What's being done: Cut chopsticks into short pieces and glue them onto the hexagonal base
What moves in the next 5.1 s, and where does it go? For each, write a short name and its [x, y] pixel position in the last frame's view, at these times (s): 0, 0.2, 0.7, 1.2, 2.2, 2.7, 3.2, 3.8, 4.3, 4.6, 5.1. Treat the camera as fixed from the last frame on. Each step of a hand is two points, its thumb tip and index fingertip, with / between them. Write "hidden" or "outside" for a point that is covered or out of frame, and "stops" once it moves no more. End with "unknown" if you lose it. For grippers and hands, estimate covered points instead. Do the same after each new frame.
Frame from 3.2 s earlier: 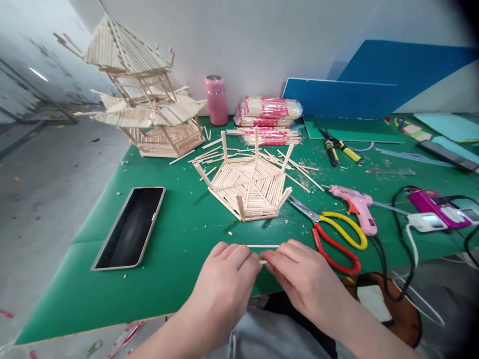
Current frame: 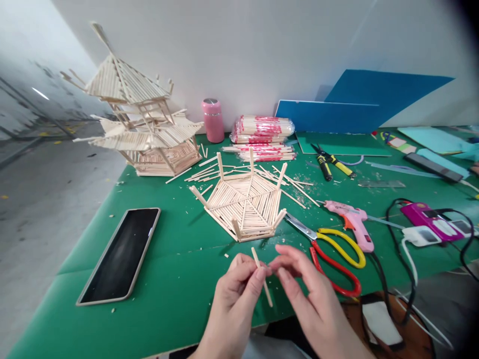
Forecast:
scissors with red and yellow handles: [325, 247] [325, 247] [326, 249] [325, 295] [304, 296] [306, 311] [300, 307] [299, 313] [299, 306] [298, 303] [299, 293]
wooden chopstick piece: [262, 276] [260, 283] [258, 272] [258, 257] [261, 273] [270, 287] [267, 278] [265, 294] [266, 289] [265, 284] [265, 273]
left hand: [266, 270]/[273, 283] [265, 267]/[273, 284] [264, 268]/[273, 275] [264, 258]/[271, 263] [264, 274]/[274, 290] [267, 294]/[282, 302] [264, 288]/[277, 297] [270, 293]/[286, 312] [267, 294]/[282, 308] [272, 287]/[288, 307] [269, 277]/[279, 290]
right hand: [288, 273]/[282, 248] [335, 259]/[333, 246] [344, 249]/[342, 246] [331, 330]/[319, 282] [315, 339]/[307, 276] [312, 342]/[301, 292] [304, 339]/[295, 291] [306, 348]/[292, 298] [303, 343]/[300, 281] [308, 338]/[292, 289] [301, 326]/[300, 289]

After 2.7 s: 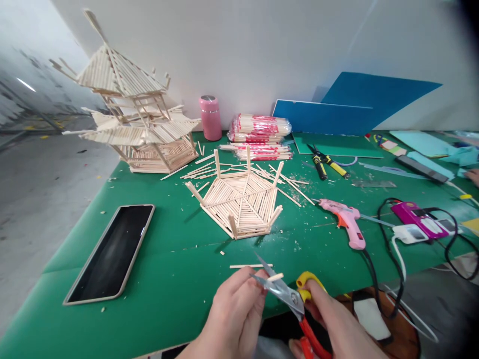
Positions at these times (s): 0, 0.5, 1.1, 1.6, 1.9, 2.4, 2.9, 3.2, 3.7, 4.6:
scissors with red and yellow handles: [299, 307] [294, 303] [294, 309] [294, 303] [293, 299] [293, 289] [292, 292] [290, 285] [292, 293] [340, 271]
wooden chopstick piece: [265, 283] [262, 275] [260, 291] [260, 285] [260, 280] [260, 269] [261, 274] [261, 267] [264, 274] [217, 263]
left hand: [262, 291]/[276, 298] [259, 285]/[271, 293] [264, 289]/[280, 308] [262, 289]/[277, 304] [267, 283]/[282, 302] [263, 273]/[274, 285] [266, 276]/[271, 284] [267, 274]/[277, 283] [268, 278]/[275, 291] [218, 266]/[223, 285]
right hand: [305, 338]/[296, 289] [298, 335]/[289, 288] [300, 344]/[286, 295] [296, 338]/[294, 278] [301, 333]/[286, 286] [295, 321]/[294, 286] [299, 326]/[285, 286] [295, 320]/[287, 270] [298, 308]/[284, 284] [332, 283]/[334, 261]

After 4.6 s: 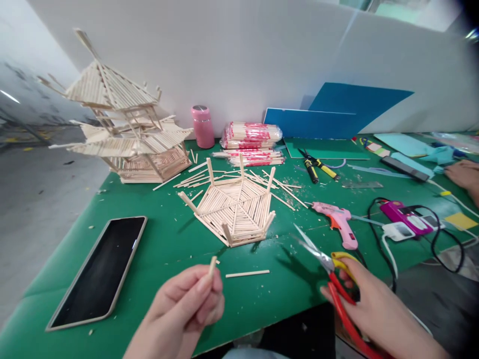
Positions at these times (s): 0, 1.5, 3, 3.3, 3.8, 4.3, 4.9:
scissors with red and yellow handles: [335, 272] [320, 246] stops
wooden chopstick piece: [210, 273] hidden [223, 252] [242, 241] [249, 256] [245, 247] [248, 246]
left hand: [211, 276]/[218, 295] [227, 299]/[238, 308] [218, 254]/[223, 260] [220, 248]/[225, 251] [244, 260]/[248, 263] [237, 251]/[239, 261] [240, 249]/[239, 260]
right hand: [327, 286]/[329, 262] [279, 276]/[273, 292] [264, 236]/[263, 239] [263, 232]/[263, 237] [259, 258]/[252, 252] [259, 252]/[252, 245] [260, 247]/[257, 247]

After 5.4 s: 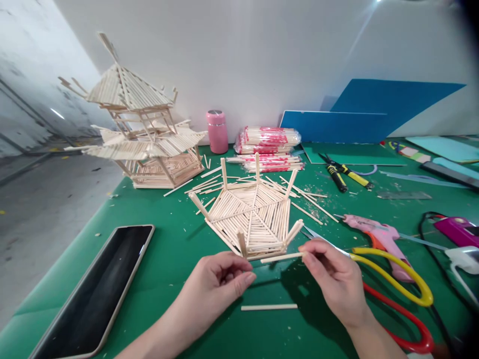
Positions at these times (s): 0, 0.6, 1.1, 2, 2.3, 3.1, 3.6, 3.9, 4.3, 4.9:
wooden chopstick piece: [284, 257] [284, 259] [279, 258] [268, 253] [268, 255] [268, 259] [267, 254] [267, 253] stops
left hand: [253, 273]/[252, 275] [249, 265]/[245, 232] [253, 264]/[250, 242] [267, 290]/[276, 295] [258, 278]/[249, 301] [259, 267]/[256, 245] [256, 262]/[255, 254] [255, 258]/[255, 251] [253, 254]/[253, 249] [252, 254]/[254, 249]
right hand: [303, 258]/[301, 256] [300, 253]/[297, 251] [296, 255]/[294, 254] [290, 251]/[290, 251] [290, 253]/[291, 254] [289, 252]/[298, 243] stops

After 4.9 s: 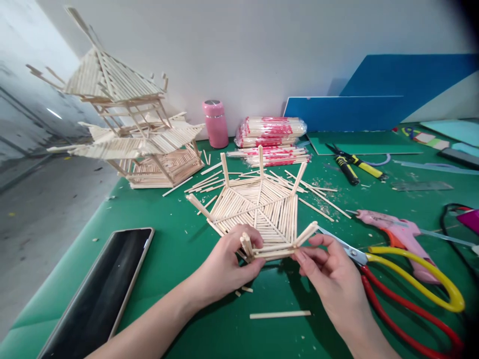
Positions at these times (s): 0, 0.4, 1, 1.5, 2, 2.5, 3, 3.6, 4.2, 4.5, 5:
right hand: [299, 252]/[310, 245] [299, 252]/[310, 245] [300, 252]/[309, 243] [301, 251]/[311, 242] [292, 267]/[280, 256] [288, 257]/[280, 256] [288, 256]/[282, 254] [291, 256]/[282, 254] [292, 257]/[282, 254] [284, 289]/[272, 279] [287, 278]/[278, 251]

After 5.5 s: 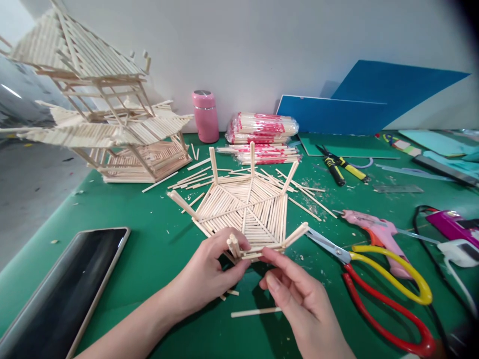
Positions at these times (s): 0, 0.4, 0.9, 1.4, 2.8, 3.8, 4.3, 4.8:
wooden chopstick piece: [259, 254] [260, 254] [260, 254] [259, 255] [263, 254] [257, 256] [259, 255] [259, 283]
right hand: [272, 279]/[263, 252] [272, 282]/[262, 254] [274, 281]/[263, 255] [272, 280]/[264, 254] [310, 286]/[301, 269] [274, 279]/[263, 255] [272, 275]/[263, 252] [276, 291]/[262, 271]

